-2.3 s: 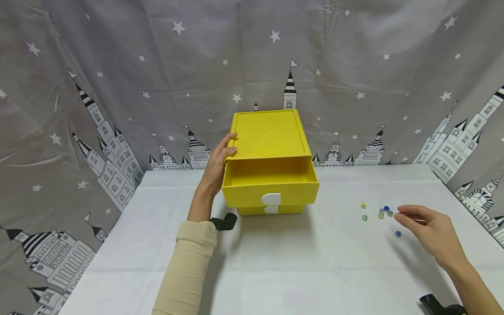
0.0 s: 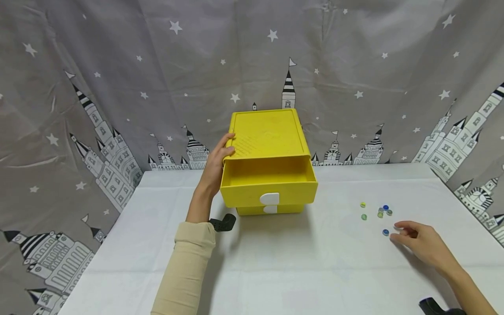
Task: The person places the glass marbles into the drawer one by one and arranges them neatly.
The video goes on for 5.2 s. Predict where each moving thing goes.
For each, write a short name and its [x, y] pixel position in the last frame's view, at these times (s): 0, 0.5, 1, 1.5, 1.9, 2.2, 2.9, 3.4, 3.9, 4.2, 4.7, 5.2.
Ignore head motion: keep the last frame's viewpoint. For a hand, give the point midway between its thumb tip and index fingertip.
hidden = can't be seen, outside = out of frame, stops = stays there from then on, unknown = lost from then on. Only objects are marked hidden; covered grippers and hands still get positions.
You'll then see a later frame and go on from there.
blue glass marble: [386, 233] [378, 233] [374, 230] [374, 230] [374, 230] [374, 231] [374, 231] [374, 230] [376, 226] [377, 221] [387, 214] [386, 209]
right hand: [383, 230] [375, 230] [368, 230] [363, 230] [362, 231] [363, 231] [362, 231] [363, 230] [365, 227] [366, 221] [375, 214] [375, 210]

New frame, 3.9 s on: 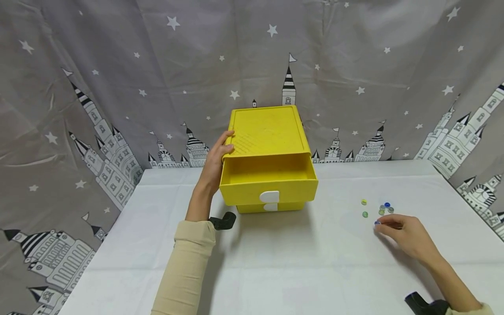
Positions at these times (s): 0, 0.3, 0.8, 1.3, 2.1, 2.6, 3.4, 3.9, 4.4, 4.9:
blue glass marble: [377, 223] [378, 219] [388, 211] [387, 207] [364, 201] [347, 186] [318, 169] [306, 165] hidden hidden
right hand: [366, 224] [367, 219] [376, 211] [376, 208] [353, 202] [336, 188] [309, 170] [298, 168] [294, 164] [299, 166]

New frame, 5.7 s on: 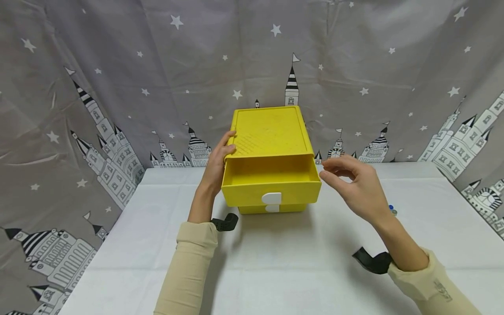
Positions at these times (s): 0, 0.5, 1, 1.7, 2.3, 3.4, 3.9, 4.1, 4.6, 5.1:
right hand: [312, 170] [332, 184] [348, 196] [357, 203] [364, 203] [360, 210] [359, 215] stops

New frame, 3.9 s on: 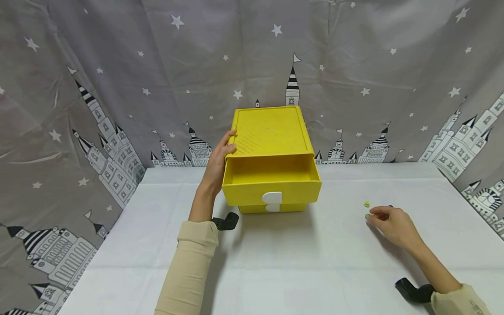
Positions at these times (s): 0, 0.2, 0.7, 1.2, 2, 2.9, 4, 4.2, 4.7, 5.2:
green glass marble: [368, 216] [368, 216] [367, 216] [367, 217] [367, 216] [370, 210] [382, 202] [382, 203] [375, 200] [356, 191]
right hand: [359, 215] [358, 216] [358, 216] [358, 217] [357, 217] [360, 209] [372, 204] [372, 204] [364, 200] [346, 192]

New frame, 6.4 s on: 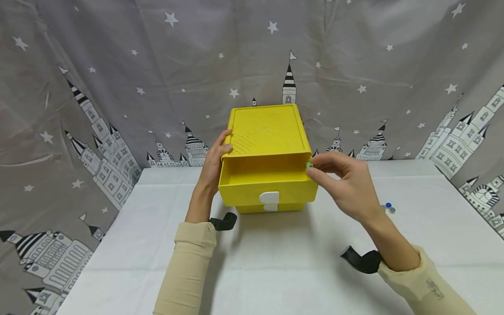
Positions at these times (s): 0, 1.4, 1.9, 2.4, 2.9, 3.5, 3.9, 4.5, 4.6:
right hand: [300, 169] [291, 168] [295, 170] [305, 173] [323, 185] [341, 200] [351, 204] [366, 203] [369, 203]

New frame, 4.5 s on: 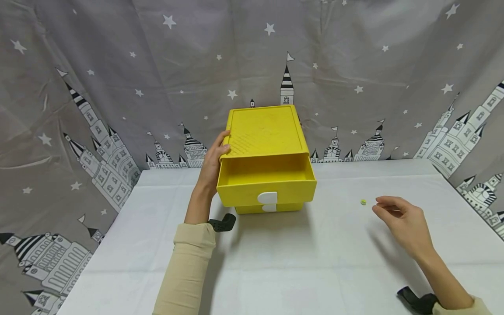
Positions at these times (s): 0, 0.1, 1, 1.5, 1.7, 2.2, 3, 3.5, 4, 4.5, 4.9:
gray glass marble: [389, 209] [389, 209] [389, 209] [389, 209] [389, 209] [390, 208] [389, 210] [389, 209] [389, 208] [393, 204] [393, 198]
right hand: [365, 203] [367, 203] [380, 200] [382, 207] [382, 208] [381, 209] [381, 212] [381, 211] [381, 210] [383, 205] [382, 199]

